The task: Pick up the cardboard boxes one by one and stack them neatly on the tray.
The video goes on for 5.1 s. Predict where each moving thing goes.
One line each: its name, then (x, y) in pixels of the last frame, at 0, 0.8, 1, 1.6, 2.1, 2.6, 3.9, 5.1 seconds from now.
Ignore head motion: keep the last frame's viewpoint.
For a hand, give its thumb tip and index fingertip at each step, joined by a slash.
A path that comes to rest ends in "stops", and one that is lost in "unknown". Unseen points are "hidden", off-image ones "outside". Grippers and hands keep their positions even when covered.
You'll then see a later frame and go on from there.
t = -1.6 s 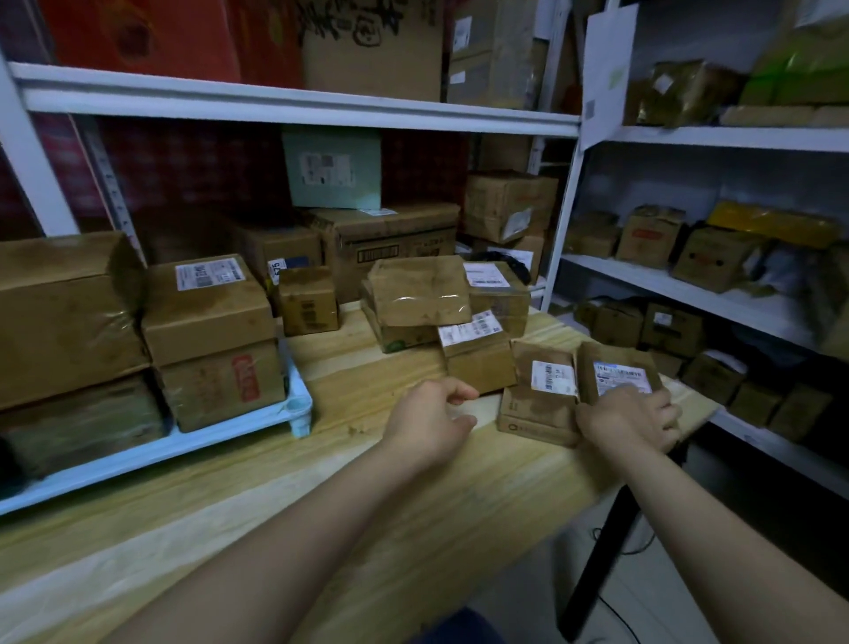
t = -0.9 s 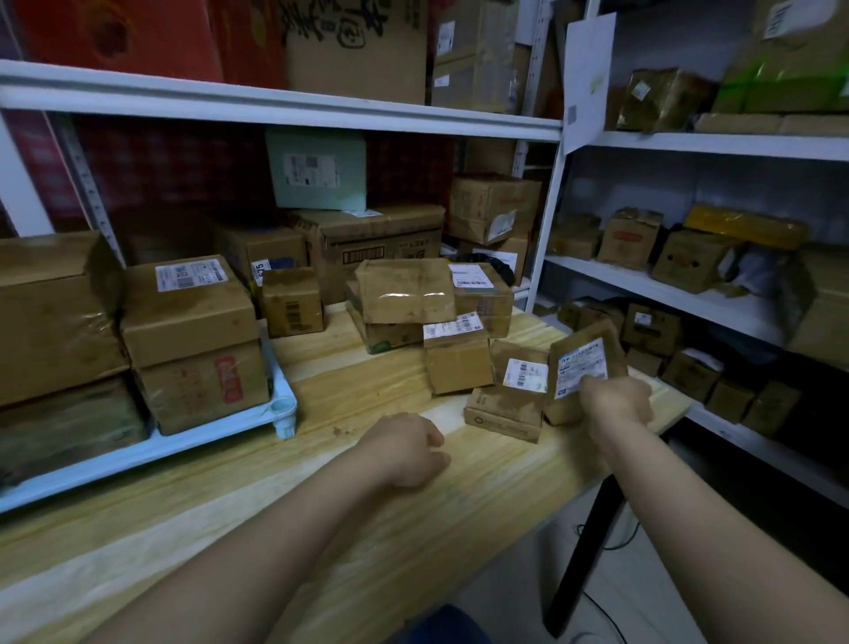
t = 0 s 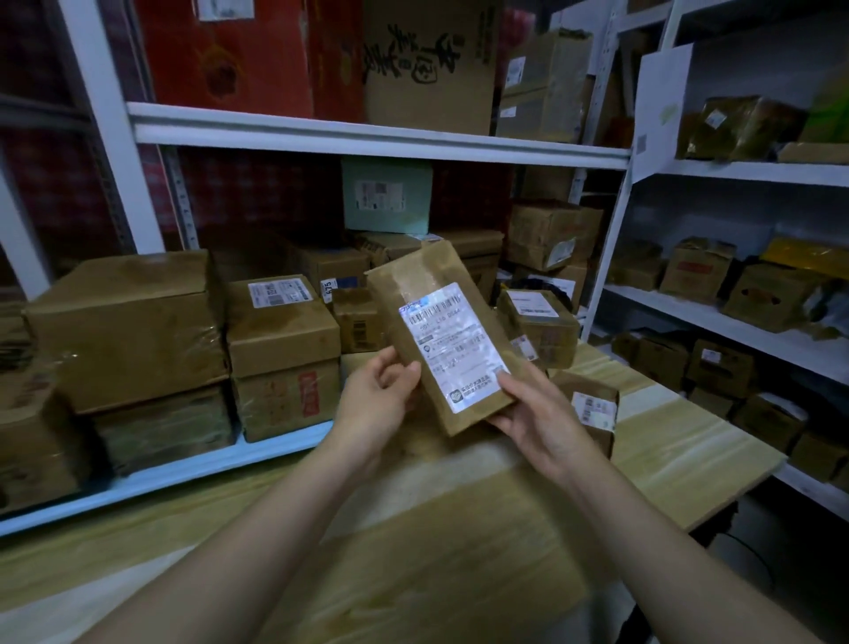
flat cardboard box with shipping label: (443, 337) (401, 355) (407, 342) (445, 303) (447, 270) (440, 321) (410, 310) (410, 284)
left hand: (414, 363)/(402, 346) (353, 372)/(351, 348) (359, 363)/(358, 334) (378, 323)/(386, 294) (378, 279)/(388, 259) (373, 298)/(391, 292) (433, 311)/(375, 279) (386, 316)/(384, 281)
right hand: (493, 378)/(489, 355) (450, 363)/(434, 361) (458, 359)/(446, 348) (499, 328)/(491, 313) (507, 301)/(507, 274) (498, 292)/(483, 274) (444, 308)/(433, 282) (464, 321)/(462, 293)

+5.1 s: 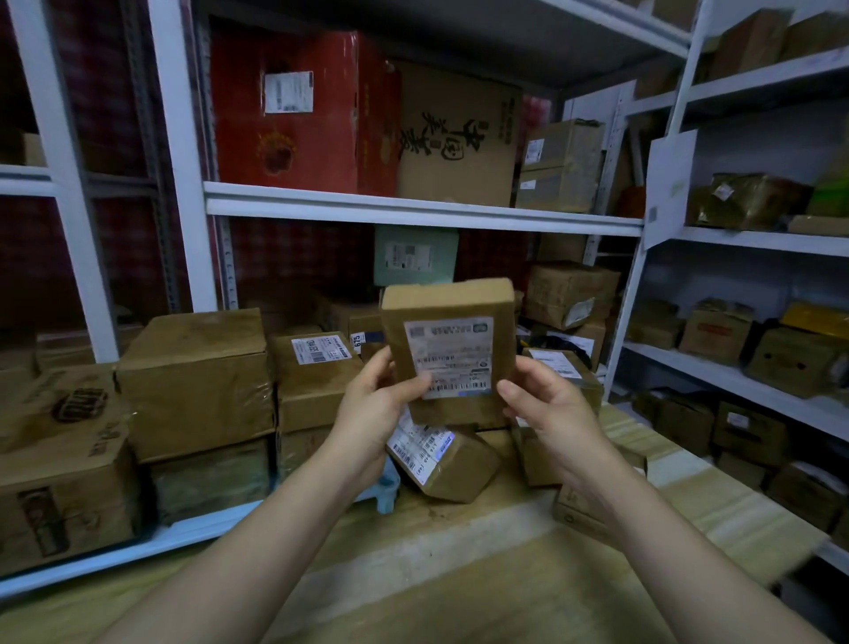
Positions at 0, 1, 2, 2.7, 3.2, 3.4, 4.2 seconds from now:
flat cardboard box with shipping label: (451, 352) (433, 352) (494, 371) (445, 363) (382, 349) (344, 353) (320, 357)
left hand: (430, 381)/(429, 349) (407, 366)/(405, 366) (423, 375)/(426, 367) (408, 374)/(406, 370) (316, 373)/(308, 347) (292, 393)/(293, 365) (317, 435)/(315, 418)
right hand: (501, 388)/(497, 360) (534, 358)/(513, 344) (540, 357)/(530, 356) (500, 383)/(496, 345) (420, 365)/(424, 356) (384, 344)/(385, 346) (454, 382)/(452, 386)

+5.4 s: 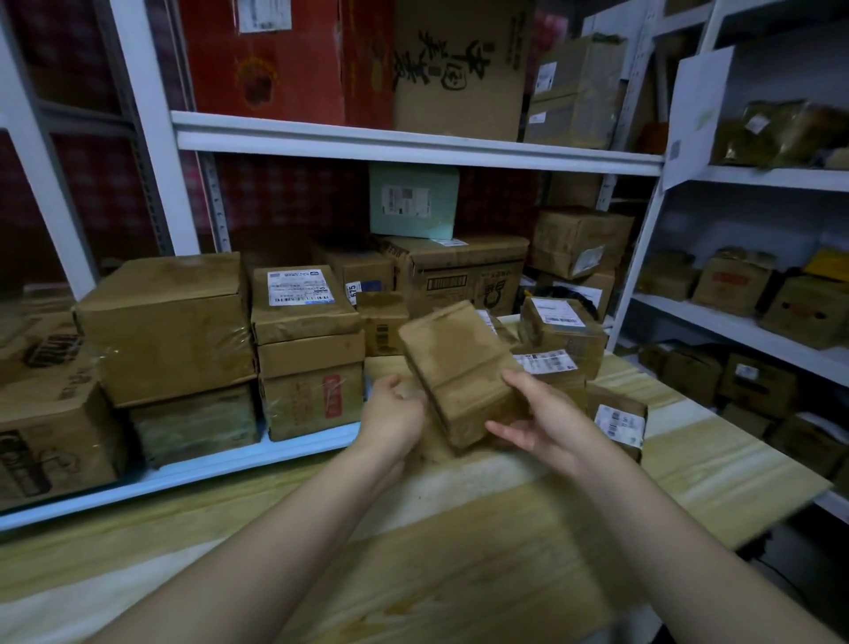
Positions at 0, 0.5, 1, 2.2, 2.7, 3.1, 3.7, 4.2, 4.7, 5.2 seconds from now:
taped cardboard box with blue-and-white label: (463, 372) (453, 353) (463, 370) (456, 378) (463, 361) (462, 357) (456, 355) (471, 377) (453, 383) (459, 379)
left hand: (422, 384)/(405, 369) (416, 363)/(404, 347) (396, 383)/(409, 356) (381, 359)/(387, 382) (402, 387)/(379, 359) (394, 392)/(401, 353) (383, 352)/(400, 357) (400, 370)/(406, 352) (425, 365)/(425, 351) (409, 348)/(432, 365)
right hand: (495, 372)/(494, 376) (513, 356)/(484, 370) (504, 376)/(489, 365) (519, 358)/(504, 351) (530, 348)/(490, 361) (524, 344)/(484, 349) (511, 355)/(475, 352) (532, 349)/(478, 355) (497, 370)/(473, 367) (504, 369)/(488, 359)

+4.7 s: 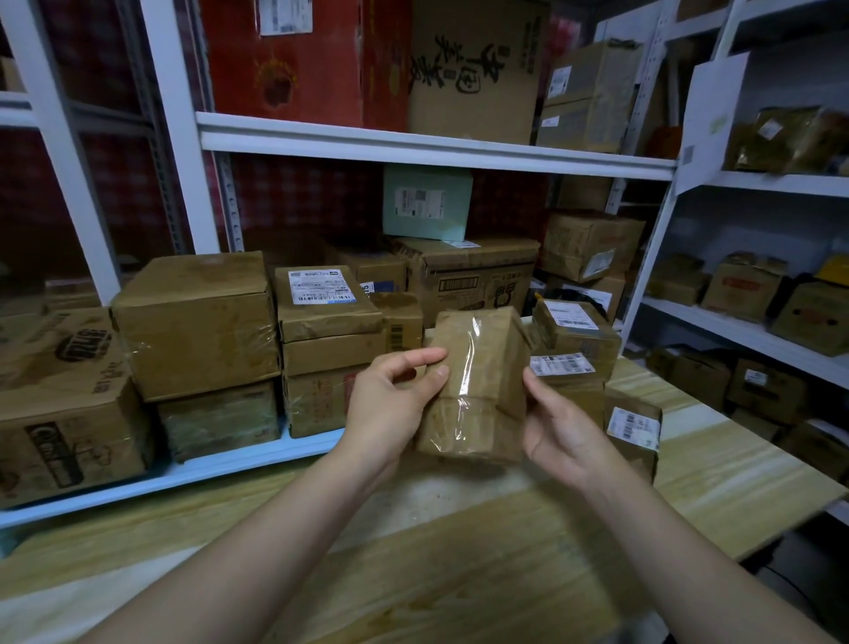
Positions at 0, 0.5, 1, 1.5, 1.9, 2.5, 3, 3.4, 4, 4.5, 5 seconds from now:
taped cardboard box with blue-and-white label: (474, 384) (480, 380) (490, 384) (466, 367) (477, 369) (470, 358) (465, 334) (389, 294) (88, 229) (26, 276) (61, 295)
left hand: (450, 365)/(451, 351) (435, 348)/(456, 365) (457, 349)/(444, 336) (418, 364)/(391, 346) (399, 340)/(427, 363) (413, 347)/(402, 355) (394, 310)/(395, 328) (326, 267)/(304, 270) outside outside outside
right hand: (517, 371)/(492, 368) (526, 371)/(508, 360) (524, 369)/(498, 369) (543, 363)/(534, 361) (546, 357)/(533, 359) (544, 356)/(542, 356) (551, 332)/(515, 331) (465, 310)/(450, 297) (153, 258)/(162, 189) (69, 274)/(76, 229) (106, 280)/(119, 263)

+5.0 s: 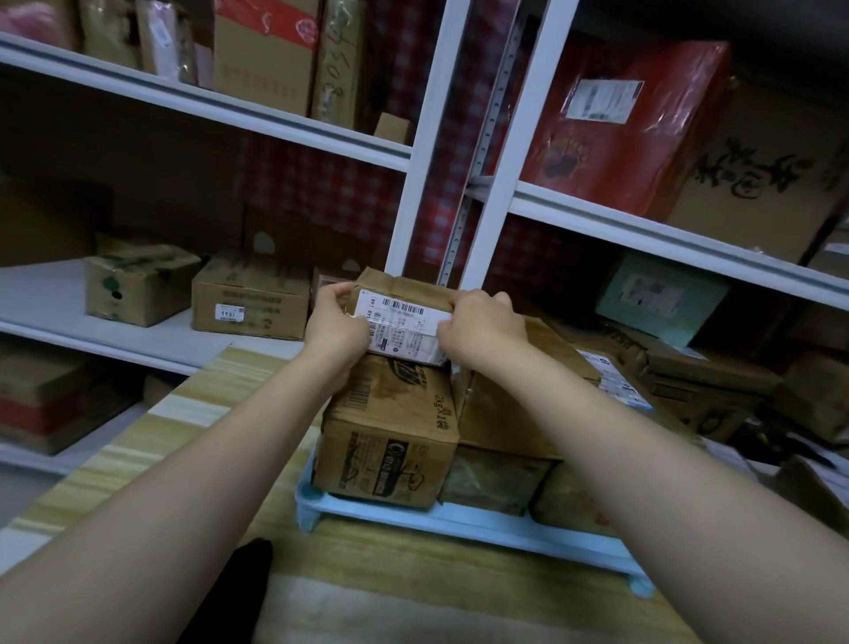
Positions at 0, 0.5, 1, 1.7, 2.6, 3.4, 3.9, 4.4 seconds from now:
taped cardboard box with blue-and-white label: (403, 319) (504, 357) stops
small cardboard box with wraparound white label: outside outside outside outside (799, 525) (799, 546) (802, 543) (784, 544)
left hand: (362, 322)/(353, 286) (419, 310)/(411, 262) (764, 487)/(766, 523) outside (812, 553)/(801, 520) outside/(788, 505) (796, 534)/(803, 498) (824, 559)/(754, 500)
right hand: (453, 322)/(454, 306) (508, 305)/(508, 296) (811, 490)/(800, 497) outside outside/(841, 555) outside/(832, 574) outside outside

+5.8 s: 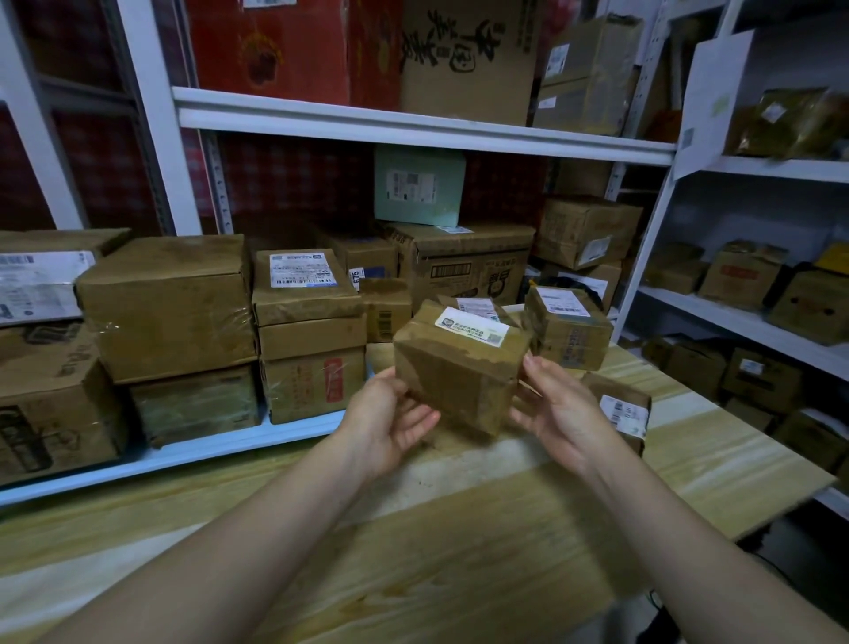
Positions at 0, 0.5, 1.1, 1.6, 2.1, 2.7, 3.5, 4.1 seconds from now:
small cardboard box with wraparound white label: (460, 364) (464, 364) (466, 369) (466, 366) (460, 361) (459, 345) (55, 230) outside
left hand: (405, 389)/(415, 368) (414, 373)/(411, 355) (401, 344)/(414, 348) (392, 374)/(416, 373) (405, 352)/(400, 347) (451, 382)/(415, 292) outside outside
right hand: (519, 360)/(509, 357) (539, 344)/(514, 347) (527, 360)/(511, 353) (536, 360)/(531, 345) (527, 361)/(507, 359) (542, 327)/(491, 334) (196, 271)/(194, 267) outside

